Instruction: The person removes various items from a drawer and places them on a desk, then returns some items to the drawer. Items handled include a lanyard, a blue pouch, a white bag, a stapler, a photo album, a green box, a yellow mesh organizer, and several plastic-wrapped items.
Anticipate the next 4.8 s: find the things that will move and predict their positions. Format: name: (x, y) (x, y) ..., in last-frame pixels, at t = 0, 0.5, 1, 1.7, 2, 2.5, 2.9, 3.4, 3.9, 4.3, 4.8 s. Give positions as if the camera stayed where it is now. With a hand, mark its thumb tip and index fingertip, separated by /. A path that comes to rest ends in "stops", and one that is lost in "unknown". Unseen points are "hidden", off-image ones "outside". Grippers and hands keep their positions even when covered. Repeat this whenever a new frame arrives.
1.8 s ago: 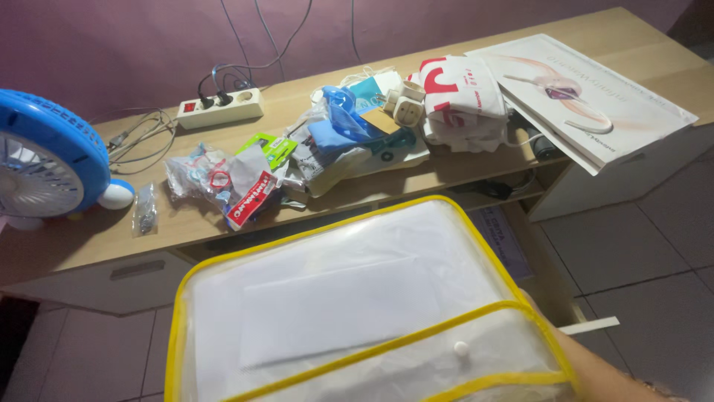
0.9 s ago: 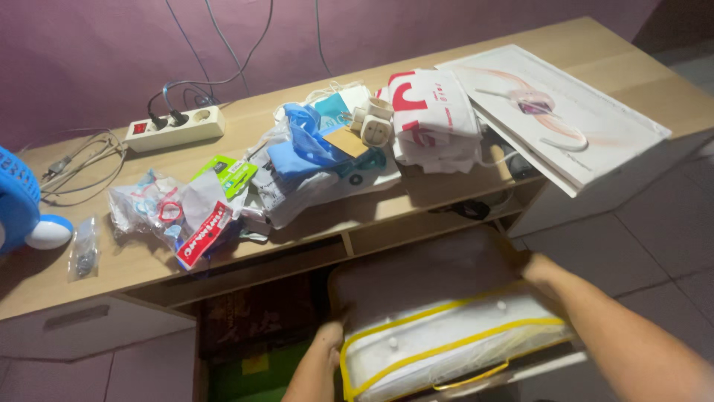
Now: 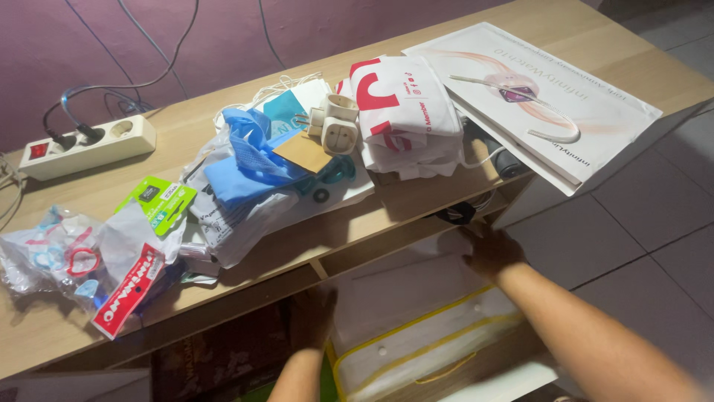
clear document case with yellow trim: (418, 324) (407, 321) (406, 312) (410, 313) (410, 311) (437, 303) stops
folded blue fabric bag: (248, 160) (248, 160) (248, 160) (248, 160) (248, 160) (248, 160) (248, 160) (248, 160) (248, 160) (248, 160) (231, 181)
left hand: (334, 299)/(322, 278) (325, 263)/(306, 253) (348, 293)/(313, 273) (391, 347)/(363, 303) (397, 357)/(375, 309) outside/(338, 354) outside/(259, 398) outside/(255, 386) (198, 371)/(197, 340) (185, 359)/(193, 329) (162, 362)/(169, 328)
right hand: (467, 255)/(465, 227) (444, 266)/(444, 231) (436, 274)/(431, 234) (426, 288)/(425, 243) (424, 288)/(423, 242) (451, 339)/(428, 297) outside/(422, 397) outside (358, 334)/(348, 308) (345, 144)/(345, 87) (266, 209)/(252, 162)

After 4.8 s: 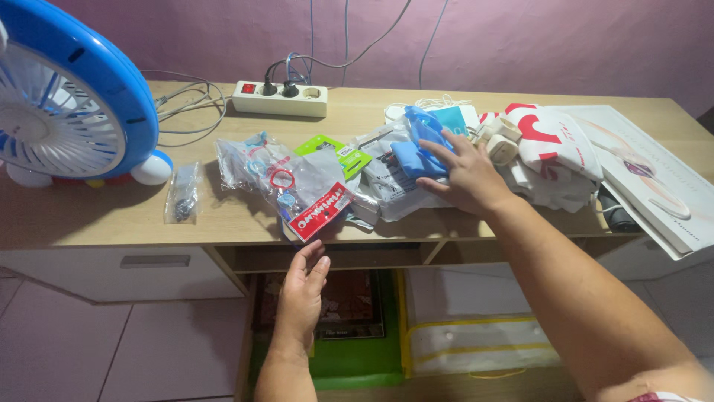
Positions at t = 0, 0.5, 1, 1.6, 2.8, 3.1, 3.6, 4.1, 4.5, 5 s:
small white printed plastic bag with black box: (393, 181) (393, 181) (393, 171) (425, 185) (259, 279) (268, 281) (312, 286) (324, 289) (350, 282) (377, 294)
folded blue fabric bag: (424, 147) (433, 114) (428, 138) stops
left hand: (326, 258)/(321, 240) (317, 255)/(307, 238) (278, 262)/(276, 238) (296, 261)/(295, 244) (278, 277)/(264, 256) (285, 278)/(275, 259) (327, 278)/(318, 259) (332, 282)/(323, 263) (351, 287)/(347, 262) (367, 313)/(373, 270)
right hand: (424, 177)/(426, 141) (431, 142)/(437, 121) (377, 206)/(394, 161) (432, 244)/(435, 188) outside (456, 368)/(455, 366) (395, 327)/(399, 312) (387, 320)/(383, 314) (392, 229)/(388, 222) (402, 280)/(402, 274)

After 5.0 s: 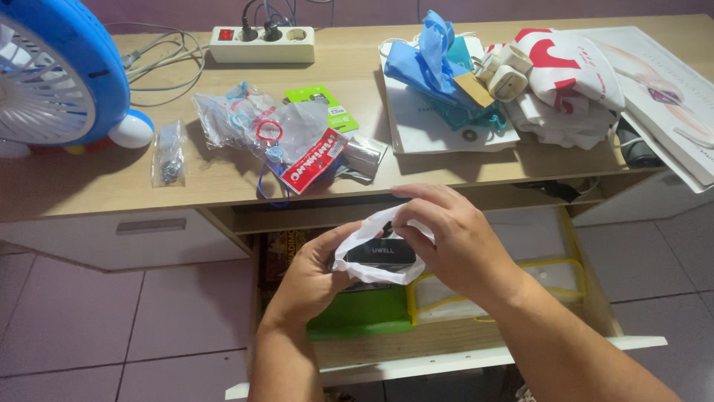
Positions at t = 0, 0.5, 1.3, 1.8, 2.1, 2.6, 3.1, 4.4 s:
small white printed plastic bag with black box: (379, 251) (385, 273) (399, 260) (436, 263) (407, 293) (404, 290) (378, 279) (300, 315)
left hand: (364, 269)/(370, 225) (334, 312)/(363, 240) (352, 306)/(365, 219) (395, 245)/(404, 254) (372, 230)/(382, 244) (399, 267)/(391, 232) (241, 239)/(238, 227) (250, 244)/(255, 233)
right hand: (400, 232)/(400, 226) (396, 261)/(396, 251) (422, 293)/(427, 264) (432, 245)/(435, 231) (404, 315)/(397, 238) (403, 277)/(408, 253) (402, 259)/(406, 237) (319, 306)/(340, 279)

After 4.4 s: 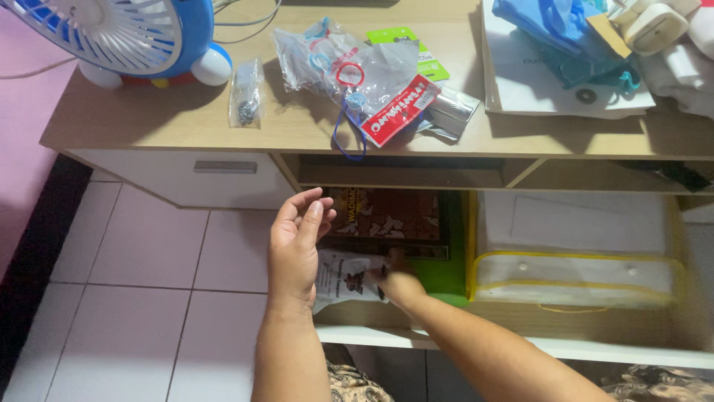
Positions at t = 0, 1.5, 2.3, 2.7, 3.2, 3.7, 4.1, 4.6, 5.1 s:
small white printed plastic bag with black box: (351, 279) (406, 284) stops
folded blue fabric bag: (547, 20) (547, 20) outside outside (429, 50) (446, 55) stops
left hand: (317, 204)/(322, 193) (403, 194)/(404, 182) (425, 190)/(425, 176) (431, 194)/(429, 179) (429, 193)/(429, 179) (430, 196)/(428, 183) (421, 195)/(421, 182) (415, 195)/(414, 182) (416, 196)/(415, 183)
right hand: (370, 273)/(392, 249) (689, 77)/outside (572, 34)/(580, 32) outside (418, 93)/(429, 74) (545, 127)/(546, 94) (591, 71)/(585, 54) outside outside

